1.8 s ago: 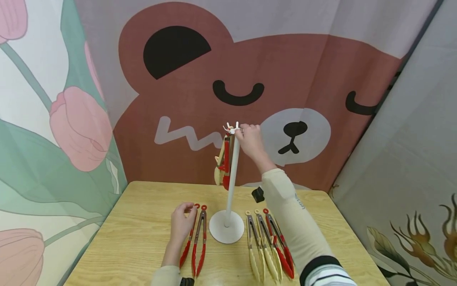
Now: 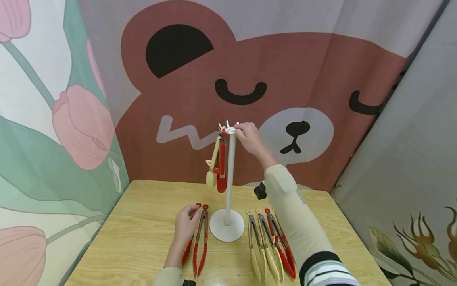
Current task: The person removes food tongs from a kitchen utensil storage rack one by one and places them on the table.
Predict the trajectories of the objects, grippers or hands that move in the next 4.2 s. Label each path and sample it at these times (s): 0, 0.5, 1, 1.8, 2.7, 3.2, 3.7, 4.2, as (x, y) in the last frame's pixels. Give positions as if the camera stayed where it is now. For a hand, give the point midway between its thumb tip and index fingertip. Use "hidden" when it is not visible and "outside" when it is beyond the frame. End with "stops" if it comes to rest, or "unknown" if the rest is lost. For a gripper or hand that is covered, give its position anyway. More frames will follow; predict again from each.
left hand: (201, 210) (202, 210) (205, 207) (210, 198) (218, 176) (221, 168) stops

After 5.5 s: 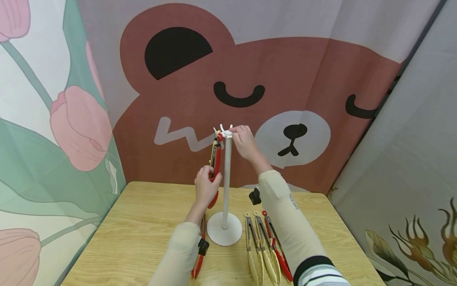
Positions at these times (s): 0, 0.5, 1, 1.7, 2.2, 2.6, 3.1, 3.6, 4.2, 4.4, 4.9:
red and steel tongs: (216, 169) (214, 171) (213, 171) (212, 170) (211, 169) (209, 169) (205, 169) (201, 171) (197, 173) (196, 174) (192, 178)
left hand: (219, 174) (216, 171) (218, 169) (216, 168) (215, 165) (213, 165) (210, 166) (207, 169) (203, 174) (202, 174) (197, 180)

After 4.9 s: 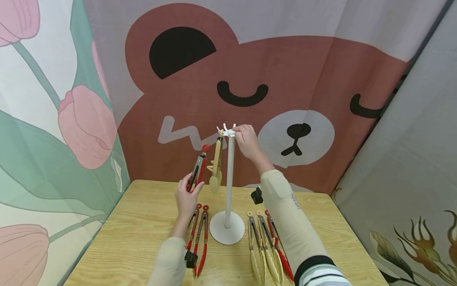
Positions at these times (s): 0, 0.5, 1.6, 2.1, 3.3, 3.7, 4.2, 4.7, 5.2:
red and steel tongs: (195, 176) (189, 182) (181, 193) (180, 199) (179, 212) (178, 216) (178, 221) stops
left hand: (200, 178) (193, 184) (183, 194) (180, 201) (181, 213) (181, 218) (180, 222) stops

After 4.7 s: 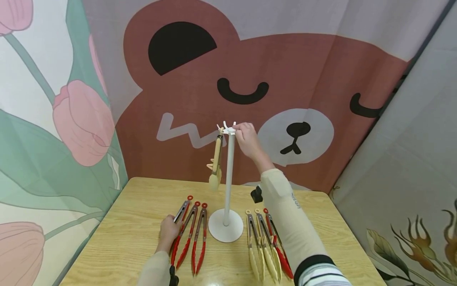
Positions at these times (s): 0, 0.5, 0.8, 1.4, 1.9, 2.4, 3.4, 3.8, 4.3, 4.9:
red and steel tongs: (176, 221) (177, 222) (176, 223) (176, 224) (174, 225) (174, 225) (176, 223) (185, 210) (185, 210) hidden
left hand: (179, 222) (179, 223) (179, 223) (179, 224) (180, 227) (180, 226) (176, 217) (180, 207) (185, 197) (189, 190)

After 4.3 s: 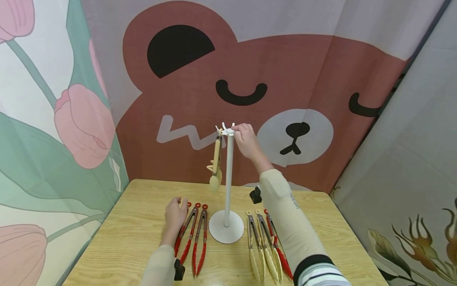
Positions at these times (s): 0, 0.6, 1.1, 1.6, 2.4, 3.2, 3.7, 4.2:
left hand: (185, 199) (189, 191) (195, 180) (199, 173) (207, 162) (217, 158) (220, 159) (221, 160)

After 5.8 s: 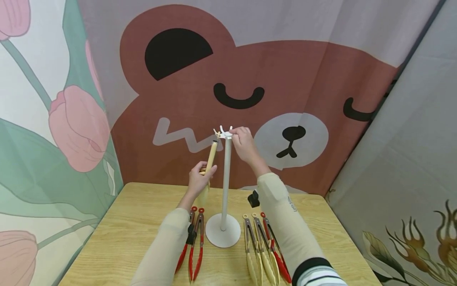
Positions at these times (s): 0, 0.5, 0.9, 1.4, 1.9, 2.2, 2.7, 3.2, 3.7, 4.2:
cream and steel tongs: (208, 169) (206, 169) (206, 168) (206, 167) (205, 166) (203, 165) (201, 167) (199, 170) (198, 171) (195, 170)
left hand: (215, 167) (214, 165) (213, 163) (213, 163) (212, 162) (210, 161) (208, 163) (203, 165) (202, 167) (199, 169)

